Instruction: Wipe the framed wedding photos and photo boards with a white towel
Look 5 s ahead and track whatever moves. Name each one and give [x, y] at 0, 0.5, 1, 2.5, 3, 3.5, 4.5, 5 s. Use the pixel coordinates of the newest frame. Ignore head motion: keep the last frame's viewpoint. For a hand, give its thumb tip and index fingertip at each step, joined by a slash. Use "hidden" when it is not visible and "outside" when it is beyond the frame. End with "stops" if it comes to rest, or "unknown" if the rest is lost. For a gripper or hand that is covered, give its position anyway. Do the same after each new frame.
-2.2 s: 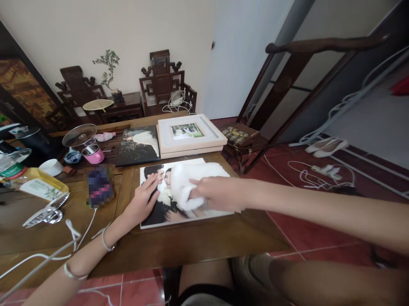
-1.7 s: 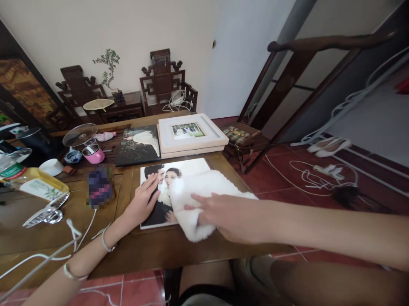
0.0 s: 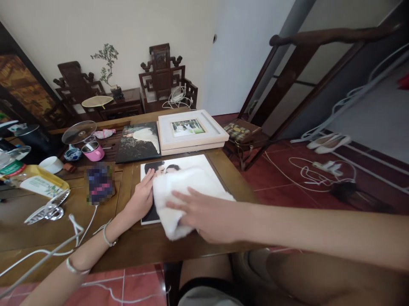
white fluffy towel: [185, 198] [185, 167] [181, 210] [212, 172] [204, 175] [223, 197] [223, 187] [208, 175]
left hand: [153, 187]/[160, 172] [149, 187]/[156, 173] [154, 183]/[157, 171] [157, 188]/[160, 175] [162, 188]/[165, 176] [163, 187]/[166, 175] unknown
right hand: [197, 223]/[179, 223] [189, 186]/[174, 182] [202, 222]/[186, 233] [227, 182]/[206, 184] [224, 187]/[203, 193] [245, 203]/[224, 217] [249, 195]/[225, 207] [229, 183]/[213, 191]

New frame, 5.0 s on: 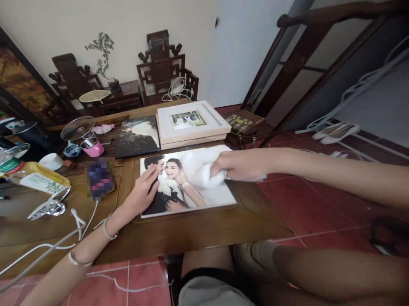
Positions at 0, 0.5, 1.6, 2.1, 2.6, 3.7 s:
white fluffy towel: [208, 167] hidden [219, 193] [207, 163] [211, 199] [196, 209]

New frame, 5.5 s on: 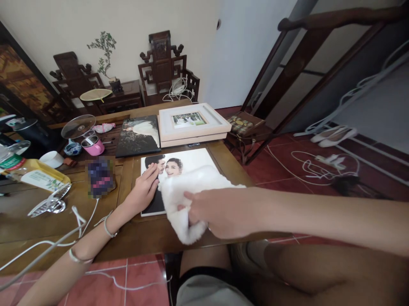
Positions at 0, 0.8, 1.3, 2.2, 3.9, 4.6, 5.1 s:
white fluffy towel: [193, 201] [184, 167] [186, 179] [191, 201] [224, 190] [227, 169] [229, 168]
left hand: [158, 181]/[163, 168] [159, 180]/[165, 167] [160, 180]/[165, 168] [158, 173]/[160, 158] [159, 177]/[165, 166] [164, 177]/[170, 165] [168, 178]/[174, 167]
right hand: [211, 219]/[203, 231] [189, 186]/[183, 190] [199, 194]/[189, 201] [205, 218]/[200, 227] [245, 193]/[229, 207] [248, 180]/[224, 187] [249, 175]/[226, 182]

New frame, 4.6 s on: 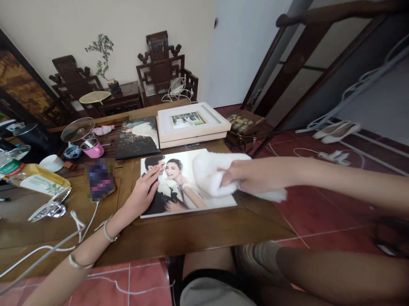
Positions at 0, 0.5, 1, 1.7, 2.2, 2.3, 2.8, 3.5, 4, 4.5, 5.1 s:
white fluffy towel: [224, 174] [226, 173] [235, 197] [218, 162] [205, 187] [204, 193] [205, 158] [206, 156] [204, 197] [190, 157] [186, 184]
left hand: [159, 182]/[165, 170] [163, 184]/[169, 171] [164, 183]/[170, 171] [162, 184]/[169, 171] [163, 183]/[170, 171] [163, 183]/[170, 172] [159, 184]/[166, 171] [158, 185]/[165, 171] [156, 184]/[164, 171] [152, 185]/[160, 172] [151, 182]/[158, 168]
right hand: [246, 186]/[221, 193] [247, 181]/[223, 188] [259, 215]/[236, 224] [231, 170]/[209, 174] [226, 213]/[207, 215] [222, 223]/[209, 224] [210, 178]/[202, 176] [209, 175]/[198, 173] [224, 225]/[221, 227] [194, 175]/[184, 173] [190, 211]/[176, 208]

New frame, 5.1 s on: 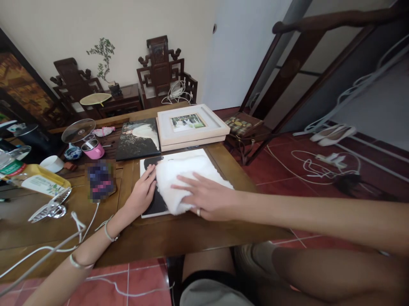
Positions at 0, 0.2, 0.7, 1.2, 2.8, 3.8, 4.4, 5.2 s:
white fluffy towel: [189, 183] [188, 162] [190, 196] [183, 159] [185, 198] [158, 161] [211, 157] [215, 168]
left hand: [155, 181]/[161, 168] [155, 182]/[160, 170] [156, 182]/[162, 169] [156, 182]/[162, 169] [153, 174]/[156, 165] [154, 182]/[161, 176] [159, 181]/[165, 172] [165, 179]/[171, 170]
right hand: [192, 207]/[179, 205] [188, 179]/[179, 176] [190, 227]/[181, 219] [182, 174]/[172, 172] [193, 224]/[185, 226] [152, 169]/[149, 175] [207, 162]/[200, 163] [227, 184]/[219, 187]

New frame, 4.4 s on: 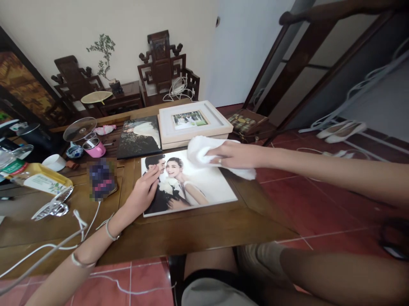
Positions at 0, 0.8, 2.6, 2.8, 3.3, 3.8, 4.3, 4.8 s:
white fluffy towel: [215, 155] [220, 167] [230, 215] [223, 185] [222, 177] [212, 165] [211, 197] [203, 156]
right hand: [211, 160]/[203, 162] [233, 184]/[224, 187] [227, 238]/[235, 239] [215, 193]/[214, 193] [234, 195]/[220, 195] [227, 184]/[208, 184] [237, 221]/[227, 225] [211, 172]/[193, 169]

